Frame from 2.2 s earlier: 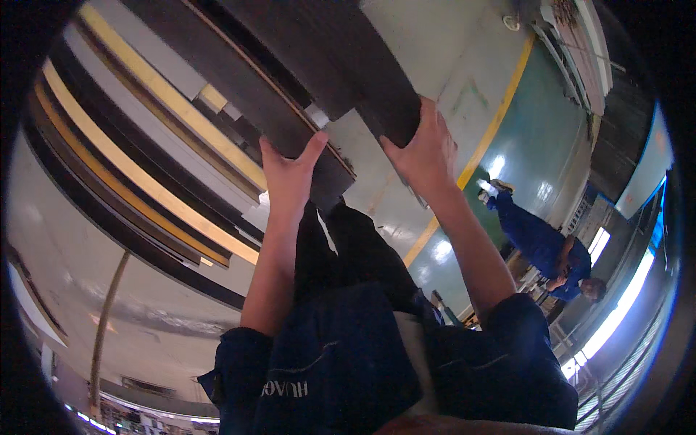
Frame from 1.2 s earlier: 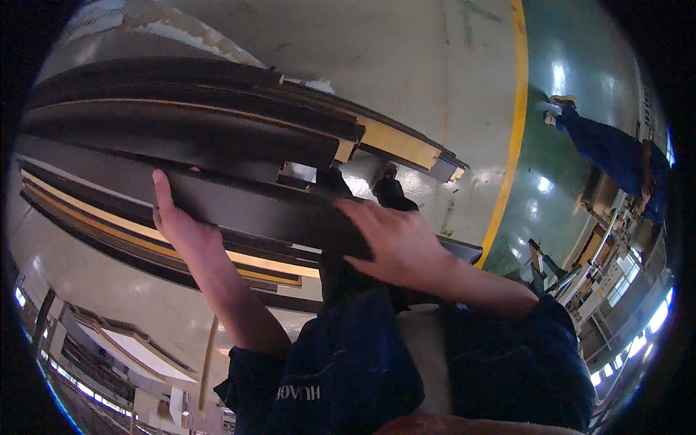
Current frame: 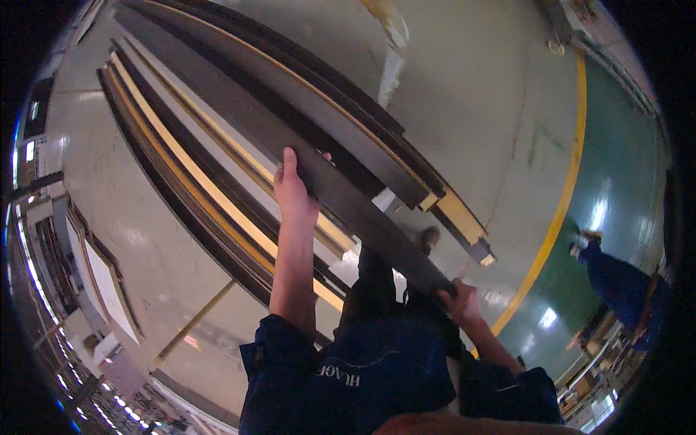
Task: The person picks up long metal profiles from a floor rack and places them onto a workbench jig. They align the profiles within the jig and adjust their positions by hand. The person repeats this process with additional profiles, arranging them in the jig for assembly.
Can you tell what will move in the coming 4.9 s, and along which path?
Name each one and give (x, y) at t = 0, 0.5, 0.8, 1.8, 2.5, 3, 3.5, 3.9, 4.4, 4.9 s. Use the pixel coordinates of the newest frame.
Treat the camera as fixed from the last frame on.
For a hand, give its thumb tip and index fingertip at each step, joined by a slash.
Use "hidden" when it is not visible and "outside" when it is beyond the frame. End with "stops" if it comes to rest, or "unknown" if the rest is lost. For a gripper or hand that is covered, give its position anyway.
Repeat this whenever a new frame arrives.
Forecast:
flat dark brown board: (294, 158) (270, 141) (255, 152) (281, 213) (264, 204) (295, 219) (295, 219) (295, 219) (295, 219) hidden
long dark brown trim profile: (315, 109) (315, 109) (315, 109) (315, 109) (315, 109) (326, 128) (310, 139) (333, 134) (324, 132) (279, 148)
dark profile with bare wood back: hidden hidden hidden (348, 111) (348, 111) (361, 125) (368, 142) (375, 131) (356, 123) (356, 123)
left hand: (289, 149)/(302, 149) (309, 182)/(323, 176) (297, 200)/(311, 190) (349, 270)/(355, 267) (340, 276)/(331, 277) (405, 184)/(386, 181) (362, 191)/(361, 192) (407, 186)/(397, 188) (401, 177)/(388, 179) (363, 200)/(357, 191)
right hand: (436, 294)/(450, 289) (452, 295)/(458, 293) (444, 304)/(452, 299) (402, 281)/(402, 272) (403, 202)/(418, 173) (417, 207)/(429, 177) (416, 206)/(429, 178) (417, 206)/(433, 173) (414, 212)/(423, 194) (413, 258)/(433, 236)

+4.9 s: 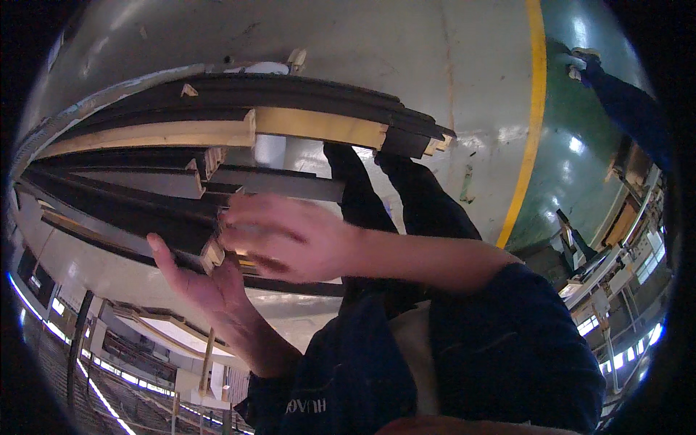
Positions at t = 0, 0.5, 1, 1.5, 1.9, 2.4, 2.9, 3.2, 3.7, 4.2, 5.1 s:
long dark brown trim profile: (120, 212) (138, 205) (132, 203) (87, 261) (89, 312) (74, 279) (98, 268) (116, 265) (145, 252) (176, 267) (138, 307)
dark profile with bare wood back: (147, 135) (145, 137) (136, 134) (105, 135) (87, 150) (95, 127) (146, 97) (152, 78) (179, 69) (191, 59) (135, 96)
narrow light wood strip: hidden hidden hidden hidden hidden hidden hidden (166, 182) (166, 182) (166, 182) (104, 187)
left hand: (148, 243)/(167, 209) (157, 217)/(174, 189) (163, 222)/(181, 191) (164, 280)/(182, 243) (170, 328)/(178, 291) (255, 184)/(248, 169) (288, 145)/(277, 132) (294, 144)/(286, 139) (285, 218)/(283, 212) (282, 237)/(279, 233) (276, 119)/(272, 132)
right hand: (256, 243)/(227, 228) (259, 139)/(227, 105) (244, 155)/(218, 107) (272, 135)/(259, 102) (258, 146)/(252, 102) (291, 115)/(289, 73) (301, 83)/(304, 53) (305, 79)/(304, 52) (297, 95)/(302, 55) (287, 87)/(268, 42) (311, 106)/(270, 65)

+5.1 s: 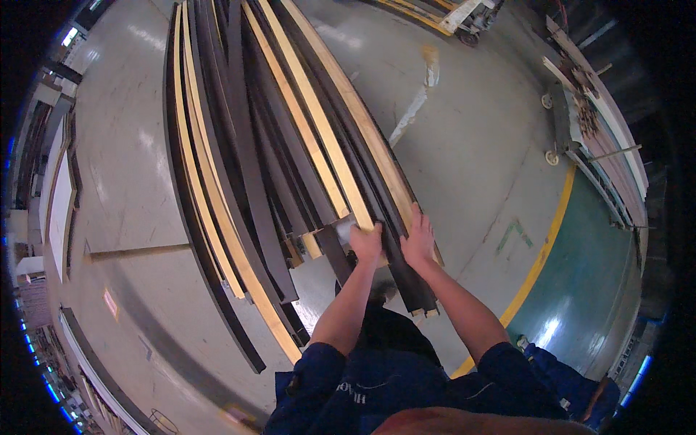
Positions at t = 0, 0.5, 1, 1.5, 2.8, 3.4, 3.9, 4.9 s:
long dark brown trim profile: (246, 152) (246, 152) (246, 152) (257, 190) (304, 164) (350, 213) (355, 249) (452, 428)
dark profile with bare wood back: (357, 114) (371, 128) (385, 143) (387, 144) (362, 128) (362, 128) (362, 128) hidden
narrow light wood strip: (315, 109) (291, 159) (291, 182) (298, 183) (298, 183) (298, 183) (298, 183) hidden
left hand: (378, 225)/(363, 227) (346, 262)/(335, 267) (336, 241)/(309, 236) (310, 262)/(284, 255) (383, 267)/(359, 257) (390, 264)/(372, 256) (424, 303)/(411, 290) (371, 265)/(399, 274)
right hand: (404, 239)/(418, 204) (409, 235)/(423, 202) (412, 231)/(424, 199) (409, 224)/(422, 194) (398, 282)/(401, 256) (391, 309)/(399, 271) (418, 314)/(416, 302) (432, 413)/(445, 412)

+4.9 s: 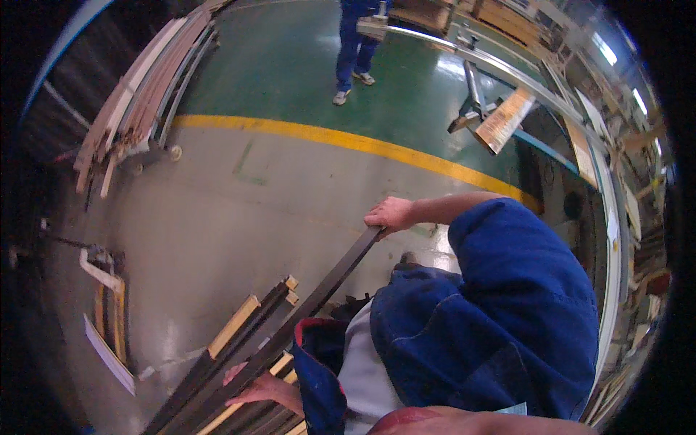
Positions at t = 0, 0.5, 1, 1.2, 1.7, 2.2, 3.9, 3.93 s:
long dark brown trim profile: (277, 343) (249, 299) (538, 34) (526, 41) (453, 66) (531, 88) (572, 150) (572, 150)
left hand: (226, 400)/(227, 383) (278, 431)/(174, 328) (498, 125)/(490, 111) (483, 143)/(472, 134) (457, 179)/(447, 175) (506, 198)/(497, 189) (543, 127)/(546, 120) (543, 127)/(546, 119)
right hand: (380, 240)/(376, 224) (429, 215)/(427, 208) (554, 66)/(541, 30) (529, 59)/(540, 48) (500, 122)/(513, 107) (565, 145)/(564, 134) (542, 159)/(543, 169) (541, 159)/(543, 169)

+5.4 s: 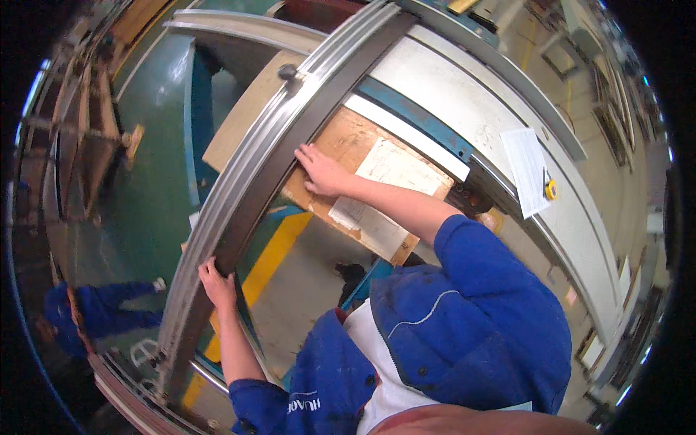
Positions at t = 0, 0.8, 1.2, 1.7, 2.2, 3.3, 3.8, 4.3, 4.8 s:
long dark brown trim profile: (261, 190) (247, 224) (270, 175) (249, 211) (237, 221) (321, 107) stops
left hand: (232, 275)/(216, 260) (227, 260)/(232, 251) (214, 273)/(222, 265) (255, 212)/(263, 210) (256, 199)/(264, 201) (245, 211)/(246, 223) (239, 154)/(239, 169) (239, 153)/(239, 167) (243, 149)/(244, 163)
right hand: (309, 181)/(299, 151) (322, 173)/(311, 155) (339, 150)/(327, 124) (325, 92)/(321, 70) (326, 84)/(318, 62) (337, 71)/(329, 57) stops

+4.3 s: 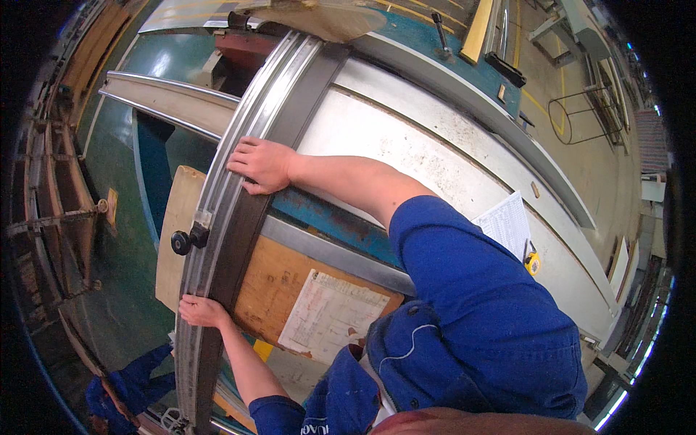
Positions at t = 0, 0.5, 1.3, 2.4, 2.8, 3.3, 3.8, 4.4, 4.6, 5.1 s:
long dark brown trim profile: (245, 223) (242, 228) (228, 268) (215, 340) outside hidden hidden outside outside (258, 383)
left hand: (184, 294)/(190, 300) (185, 292)/(192, 299) (191, 289)/(196, 294) (207, 361)/(209, 343) outside unknown
right hand: (246, 185)/(231, 167) (246, 181)/(231, 164) (256, 169)/(242, 153) (252, 267)/(227, 246) (227, 360)/(191, 324) unknown

